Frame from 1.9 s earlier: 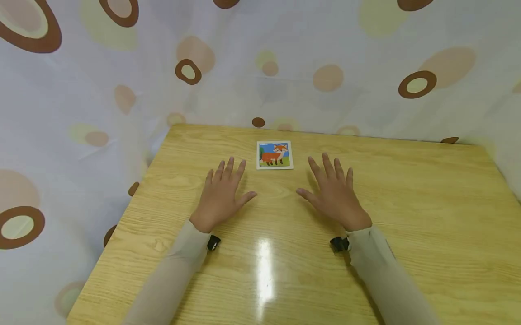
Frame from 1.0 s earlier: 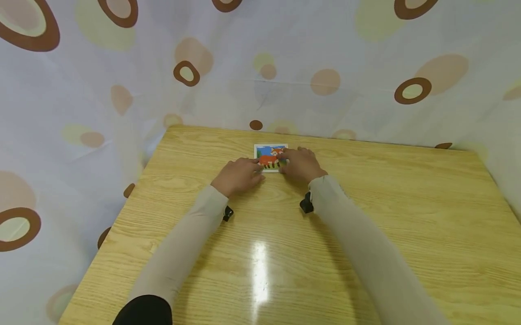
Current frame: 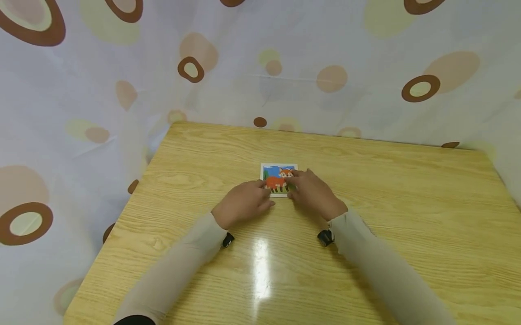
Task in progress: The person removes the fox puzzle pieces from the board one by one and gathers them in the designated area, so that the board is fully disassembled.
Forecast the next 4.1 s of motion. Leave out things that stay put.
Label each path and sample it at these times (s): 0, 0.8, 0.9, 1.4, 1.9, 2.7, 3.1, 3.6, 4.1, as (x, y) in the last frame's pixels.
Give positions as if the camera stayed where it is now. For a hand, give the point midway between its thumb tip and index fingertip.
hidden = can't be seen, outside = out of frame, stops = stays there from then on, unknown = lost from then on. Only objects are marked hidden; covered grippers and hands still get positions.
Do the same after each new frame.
white fox puzzle board: (279, 180) (285, 201) stops
sky and treetop corner puzzle piece: (269, 172) (273, 192) (273, 191) (271, 190) (272, 190) (270, 190) (272, 189) (308, 172) (317, 175)
blue sky and fox ear puzzle piece: (279, 171) (285, 191) (284, 191) hidden hidden hidden hidden (283, 189) (283, 189)
fox face corner puzzle piece: (289, 172) (295, 193) (294, 192) hidden hidden hidden hidden (294, 191) (294, 191)
tree and fox rump puzzle piece: (269, 181) (275, 201) (276, 202) (272, 201) stops
orange fox body center puzzle piece: (279, 180) (285, 201) (284, 202) hidden hidden hidden hidden (282, 201) (282, 201)
left hand: (275, 201) (283, 219) (282, 216) (273, 197) stops
right hand: (290, 187) (297, 211) (297, 211) (279, 189) (278, 189) (277, 189) (278, 186) (309, 170) (320, 172)

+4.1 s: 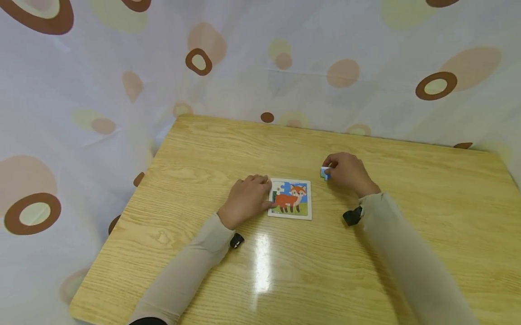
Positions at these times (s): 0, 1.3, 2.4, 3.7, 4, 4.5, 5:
left hand: (279, 196) (281, 196) (287, 211) stops
right hand: (327, 170) (294, 188) (295, 189) (290, 190) stops

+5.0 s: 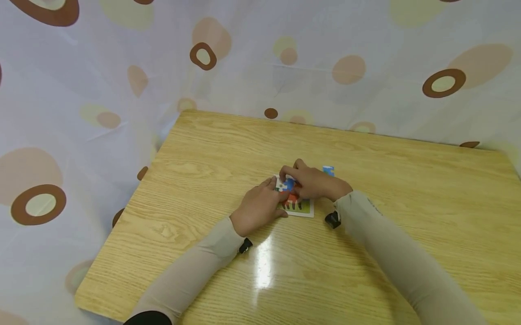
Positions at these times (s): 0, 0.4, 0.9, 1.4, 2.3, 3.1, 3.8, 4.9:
white fox puzzle board: (293, 196) (293, 196) (293, 196) (293, 196) (293, 196) (293, 196) (290, 196) (282, 195)
blue sky and fox ear puzzle piece: (290, 184) (292, 183) (311, 178) (340, 173) (345, 173) stops
fox face corner puzzle piece: hidden hidden (303, 186) (303, 186) (303, 186) (303, 186) (303, 186) (291, 184)
right hand: (293, 186) (294, 182) (314, 177) (344, 170) (348, 170) (348, 167) (311, 178) (299, 182)

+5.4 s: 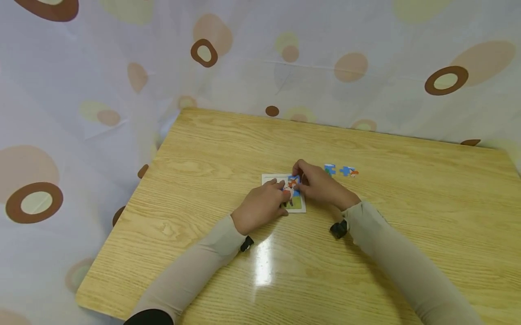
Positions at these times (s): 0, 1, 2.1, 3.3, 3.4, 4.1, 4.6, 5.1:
white fox puzzle board: (283, 193) (284, 193) (284, 194) (293, 196) stops
fox face corner puzzle piece: (294, 181) (370, 171) stops
tree and fox rump puzzle piece: hidden hidden hidden (280, 196) (281, 196) (281, 196) (282, 195) (305, 186)
left hand: (292, 208) (292, 209) (292, 209) (282, 198) stops
right hand: (298, 179) (371, 167) (365, 161) (288, 193) (286, 193) (290, 192) (290, 191) (312, 182)

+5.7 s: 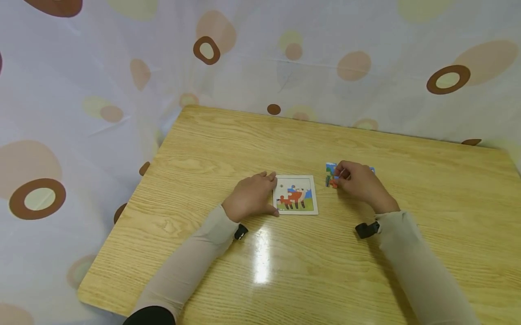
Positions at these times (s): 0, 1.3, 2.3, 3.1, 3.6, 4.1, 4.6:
orange fox body center puzzle piece: (294, 194) (294, 194) (290, 193) (292, 191) (310, 185) (349, 184) (350, 184)
right hand: (337, 179) (337, 180) (295, 187) (298, 186) (314, 179) (354, 178) (354, 181)

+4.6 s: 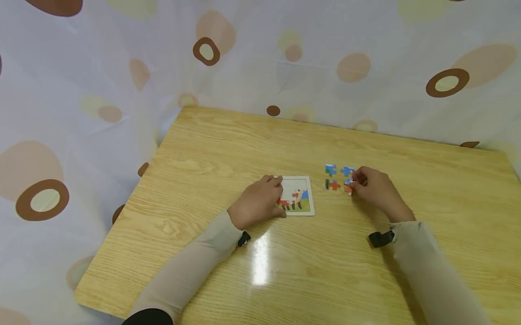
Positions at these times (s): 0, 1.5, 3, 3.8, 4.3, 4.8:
white fox chest edge puzzle piece: (302, 195) (295, 193) (295, 191) (363, 184) (371, 188) (368, 187)
right hand: (353, 182) (299, 194) (298, 192) (364, 180) (377, 184) (371, 186)

